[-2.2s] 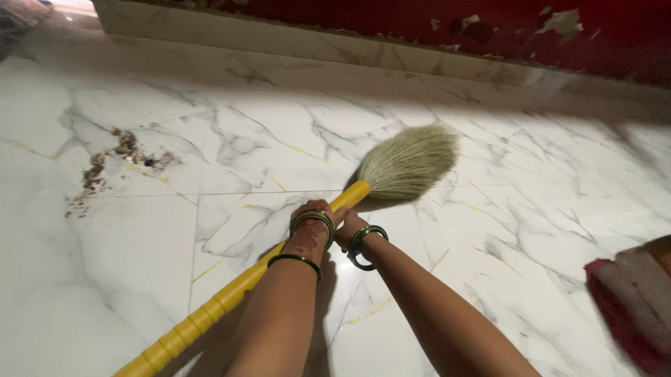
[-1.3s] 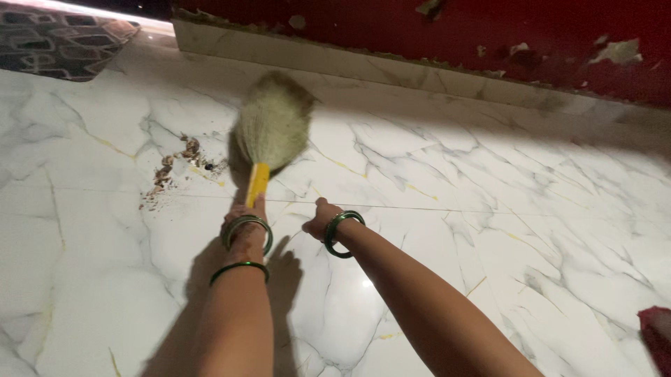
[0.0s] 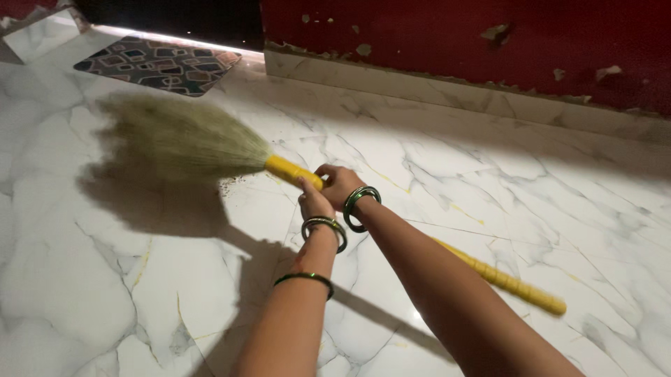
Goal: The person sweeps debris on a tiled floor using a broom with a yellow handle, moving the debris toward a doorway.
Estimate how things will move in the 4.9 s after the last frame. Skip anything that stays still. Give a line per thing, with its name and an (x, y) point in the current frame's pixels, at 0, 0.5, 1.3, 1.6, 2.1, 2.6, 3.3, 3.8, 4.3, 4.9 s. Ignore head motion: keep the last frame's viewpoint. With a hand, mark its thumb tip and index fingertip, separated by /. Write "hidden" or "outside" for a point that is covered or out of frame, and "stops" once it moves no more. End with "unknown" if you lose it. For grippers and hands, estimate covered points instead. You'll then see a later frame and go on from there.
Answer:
grass broom with yellow handle: (291, 172) (280, 231) (333, 157) (337, 149) (366, 214) (388, 205) (366, 157) (347, 209) (353, 174) (254, 222)
left hand: (299, 174)/(321, 184) (296, 219)/(317, 238) (345, 169)/(355, 177) (364, 161)/(355, 172) (407, 192)/(401, 218) (420, 200)/(422, 225) (405, 165)/(370, 179) (397, 194)/(346, 220) (390, 177)/(348, 197) (302, 191)/(295, 224)
right hand: (306, 191)/(315, 177) (305, 241)/(293, 216) (347, 176)/(350, 149) (352, 171)/(356, 159) (400, 213)/(403, 211) (410, 214)/(422, 210) (371, 172)/(397, 178) (378, 220)/(381, 214) (360, 185)/(382, 193) (291, 218)/(293, 211)

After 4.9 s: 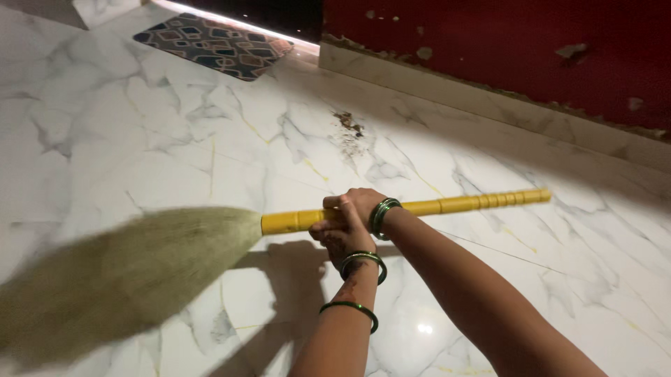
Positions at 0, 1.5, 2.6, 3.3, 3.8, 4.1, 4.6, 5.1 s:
grass broom with yellow handle: (292, 221) (221, 189) (128, 190) (189, 167) (273, 150) (336, 133) (294, 143) (229, 215)
left hand: (347, 195)/(331, 226) (233, 183)/(262, 187) (142, 194)/(165, 190) (205, 187)/(213, 181) (281, 159)/(292, 165) (324, 147)/(324, 153) (311, 155)/(331, 153) (242, 219)/(244, 222)
right hand: (330, 221)/(331, 214) (256, 191)/(260, 186) (182, 200)/(160, 183) (207, 192)/(204, 168) (286, 171)/(294, 169) (353, 157)/(354, 141) (331, 176)/(334, 152) (282, 239)/(278, 228)

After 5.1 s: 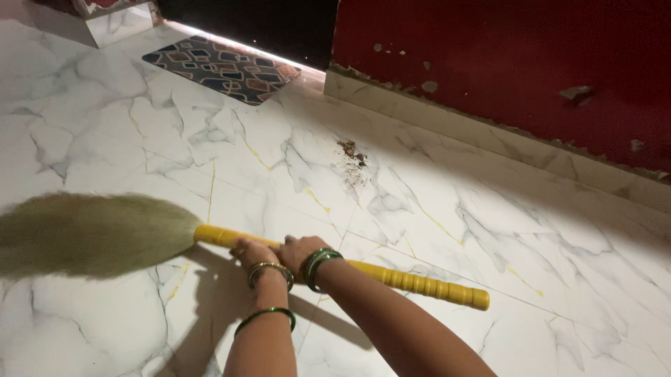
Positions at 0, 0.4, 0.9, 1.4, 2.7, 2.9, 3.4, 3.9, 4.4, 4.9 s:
grass broom with yellow handle: (224, 238) (283, 196) (355, 175) (343, 229) (354, 194) (378, 203) (372, 161) (298, 151) (295, 147) (209, 127)
left hand: (238, 242)/(240, 244) (293, 206)/(299, 218) (349, 192)/(364, 201) (373, 217)/(382, 236) (403, 184)/(406, 213) (418, 208)/(398, 219) (417, 169)/(399, 182) (346, 143)/(344, 158) (326, 148)/(328, 154) (256, 124)/(254, 138)
right hand: (277, 267)/(274, 254) (313, 230)/(305, 209) (364, 207)/(379, 209) (394, 254)/(410, 252) (406, 218)/(417, 215) (412, 225)/(432, 222) (416, 191)/(432, 190) (359, 163)/(365, 155) (341, 163)/(346, 162) (275, 143)/(279, 137)

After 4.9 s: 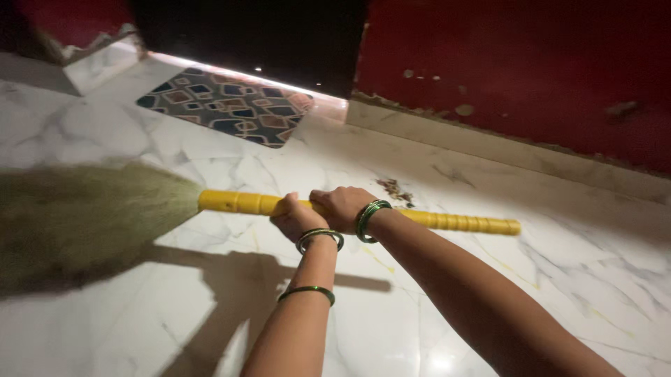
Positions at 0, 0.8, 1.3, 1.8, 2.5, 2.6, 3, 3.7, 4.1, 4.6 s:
grass broom with yellow handle: (240, 203) (198, 227) (247, 196) (173, 274) (160, 201) (141, 201) (42, 279) (37, 247) (98, 216) (218, 190)
left hand: (290, 193)/(285, 205) (231, 221)/(243, 230) (266, 211)/(278, 218) (211, 244)/(227, 269) (164, 216)/(197, 208) (153, 215)/(184, 205) (101, 263)/(136, 252) (64, 272)/(92, 244) (108, 237)/(133, 228) (239, 209)/(253, 206)
right hand: (315, 218)/(317, 207) (246, 250)/(243, 230) (281, 217)/(286, 213) (247, 260)/(232, 241) (196, 232)/(203, 214) (189, 237)/(191, 208) (152, 282)/(116, 254) (96, 275)/(85, 244) (126, 242)/(133, 224) (240, 218)/(248, 211)

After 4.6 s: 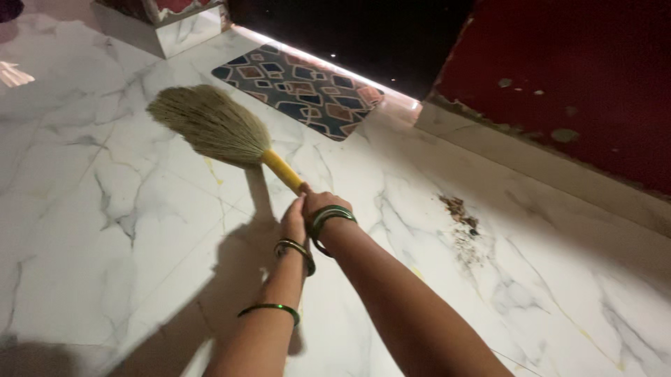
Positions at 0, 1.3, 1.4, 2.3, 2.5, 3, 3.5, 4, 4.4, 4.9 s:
grass broom with yellow handle: (283, 171) (334, 225) (336, 239) (458, 199) (494, 190) (384, 216) (346, 250) (431, 239) (483, 214) (461, 276)
left hand: (298, 192)/(310, 192) (391, 219)/(383, 241) (389, 225)/(379, 246) (470, 243)/(434, 237) (479, 236)/(447, 237) (443, 220)/(427, 234) (386, 240)/(395, 249) (454, 257)/(458, 269) (488, 258)/(487, 268) (488, 274)/(499, 294)
right hand: (303, 203)/(309, 197) (420, 250)/(420, 239) (417, 255)/(417, 246) (498, 243)/(515, 236) (539, 243)/(557, 239) (478, 262)/(488, 249) (409, 272)/(412, 259) (475, 274)/(487, 266) (538, 258)/(536, 249) (547, 312)/(539, 302)

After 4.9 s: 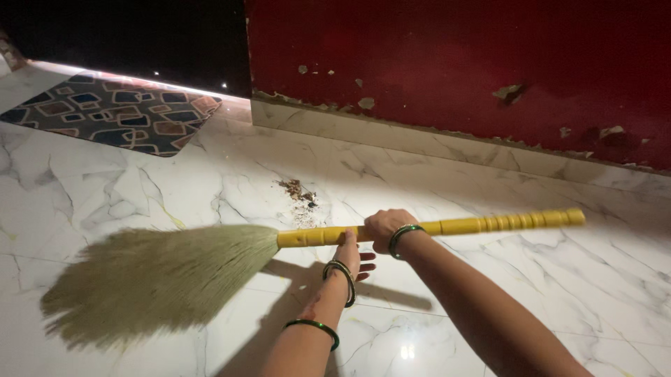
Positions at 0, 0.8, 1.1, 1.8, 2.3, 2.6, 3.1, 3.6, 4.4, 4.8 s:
grass broom with yellow handle: (313, 237) (306, 151) (268, 126) (266, 153) (275, 204) (280, 245) (266, 270) (237, 251) (211, 198) (277, 225)
left hand: (345, 229)/(362, 243) (341, 183)/(322, 189) (318, 166)/(291, 161) (247, 208)/(239, 185) (261, 225)/(250, 202) (281, 252)/(265, 241) (269, 277)/(251, 267) (239, 261)/(215, 260) (211, 207)/(184, 215) (270, 233)/(251, 231)
right hand: (378, 240)/(375, 235) (354, 195)/(357, 188) (301, 190)/(313, 188) (272, 153)/(290, 162) (297, 189)/(293, 191) (305, 232)/(299, 234) (293, 256)/(276, 275) (261, 264)/(252, 264) (274, 241)/(274, 242) (299, 220)/(304, 235)

